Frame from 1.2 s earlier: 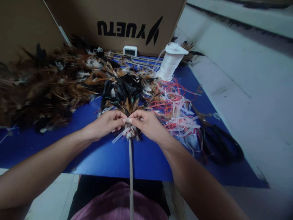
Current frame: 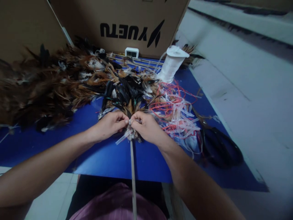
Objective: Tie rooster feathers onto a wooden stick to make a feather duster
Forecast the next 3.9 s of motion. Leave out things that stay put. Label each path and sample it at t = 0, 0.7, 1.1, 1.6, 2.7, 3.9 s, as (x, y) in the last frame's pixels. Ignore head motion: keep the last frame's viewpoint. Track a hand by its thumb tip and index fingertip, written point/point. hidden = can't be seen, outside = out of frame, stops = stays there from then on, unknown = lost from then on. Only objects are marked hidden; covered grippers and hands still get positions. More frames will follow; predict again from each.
feather duster on wooden stick: (130, 121) (131, 121) (130, 121) (131, 121) (133, 121) (139, 104)
translucent white tying ribbon: (123, 138) (126, 138) (125, 138) (126, 138) (131, 132) (142, 124)
left hand: (130, 122)/(128, 125) (129, 124)/(129, 125) (127, 123)/(127, 126) (128, 124)/(128, 127) (125, 128)/(126, 130) (136, 111)/(138, 122)
right hand: (131, 122)/(131, 124) (132, 122)/(131, 123) (132, 122)/(130, 124) (133, 121)/(132, 123) (140, 122)/(139, 124) (140, 111)/(145, 103)

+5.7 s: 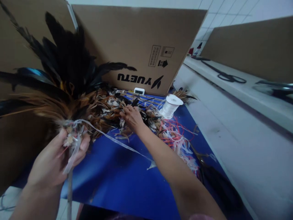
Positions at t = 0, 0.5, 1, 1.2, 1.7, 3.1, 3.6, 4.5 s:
feather duster on wooden stick: (71, 113) (64, 113) (57, 114) (64, 112) (93, 108) (137, 125) (135, 126) (142, 124)
small brown feather tuft: hidden hidden hidden hidden hidden hidden (92, 137) (118, 139)
translucent white tying ribbon: (110, 139) (107, 141) (104, 144) (110, 141) (127, 147) (146, 139) (132, 156) (135, 160)
right hand: (121, 118)/(120, 118) (65, 152)/(63, 148) (108, 139)/(107, 139) (118, 145)/(114, 141) (155, 153)/(150, 148) (134, 156)/(135, 141) (139, 154)/(140, 140) (145, 150)/(146, 135)

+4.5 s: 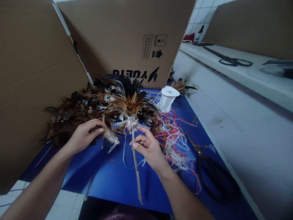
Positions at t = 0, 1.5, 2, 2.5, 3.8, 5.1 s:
feather duster on wooden stick: (131, 118) (109, 123) (120, 120) (124, 122) (127, 125) hidden
small brown feather tuft: (109, 134) (129, 143) (130, 131) (127, 124) hidden hidden
translucent white tying ribbon: (125, 153) (124, 160) (130, 170) (128, 169) (134, 139) hidden
left hand: (102, 129)/(104, 126) (113, 135)/(114, 132) (124, 132)/(124, 132) (122, 131)/(126, 130) (126, 134)/(124, 132) unknown
right hand: (133, 144)/(137, 129) (137, 148)/(135, 140) (127, 137)/(127, 136) (123, 130)/(124, 131) (92, 141)/(87, 142) (93, 141)/(93, 143)

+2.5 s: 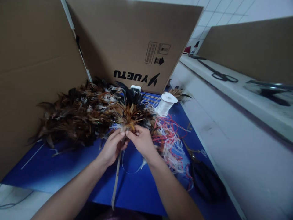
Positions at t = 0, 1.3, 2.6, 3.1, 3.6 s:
small brown feather tuft: hidden (84, 138) (82, 142) (95, 127) (135, 127)
translucent white tying ribbon: (130, 172) (135, 141) hidden (126, 172) (128, 171)
right hand: (126, 132)/(127, 133) (92, 141)/(85, 142) (91, 142)/(91, 144) (98, 131)/(98, 129) (135, 133)/(138, 135)

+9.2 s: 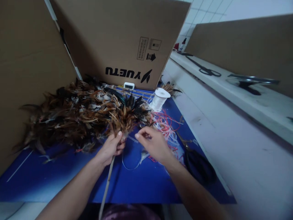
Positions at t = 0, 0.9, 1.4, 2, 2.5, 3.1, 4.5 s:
feather duster on wooden stick: (122, 127) (114, 126) (99, 114) (92, 109) (86, 109) (82, 108) (123, 129)
translucent white tying ribbon: (132, 139) (125, 138) (131, 131) (109, 121) (119, 132) (120, 137) (131, 147)
left hand: (124, 131)/(123, 141) (115, 127)/(114, 137) (101, 120)/(99, 128) (92, 112)/(95, 119) (87, 112)/(87, 122) (83, 114)/(92, 116) (123, 133)/(126, 140)
right hand: (137, 134)/(137, 136) (126, 146)/(128, 142) (138, 139)/(137, 141) (109, 139)/(106, 137) (96, 180)/(94, 175) (87, 155)/(87, 154) (133, 136)/(131, 141)

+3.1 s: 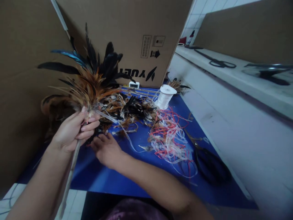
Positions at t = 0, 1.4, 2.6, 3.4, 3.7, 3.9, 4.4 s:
feather duster on wooden stick: (90, 104) (128, 125) (128, 125) (124, 123) (125, 123) (127, 124) (131, 127)
translucent white tying ribbon: (125, 131) (136, 142) hidden (138, 142) (136, 146) stops
left hand: (91, 110)/(98, 111) (127, 128)/(131, 135) (127, 130)/(124, 138) (125, 128)/(123, 135) (125, 128)/(123, 136) (126, 130)/(124, 138) (129, 133)/(131, 140)
right hand: (95, 149)/(95, 148) (137, 131)/(135, 136) (130, 134)/(128, 135) (135, 134)/(132, 136) (132, 130)/(133, 137) (133, 129)/(134, 134) (134, 132)/(134, 135)

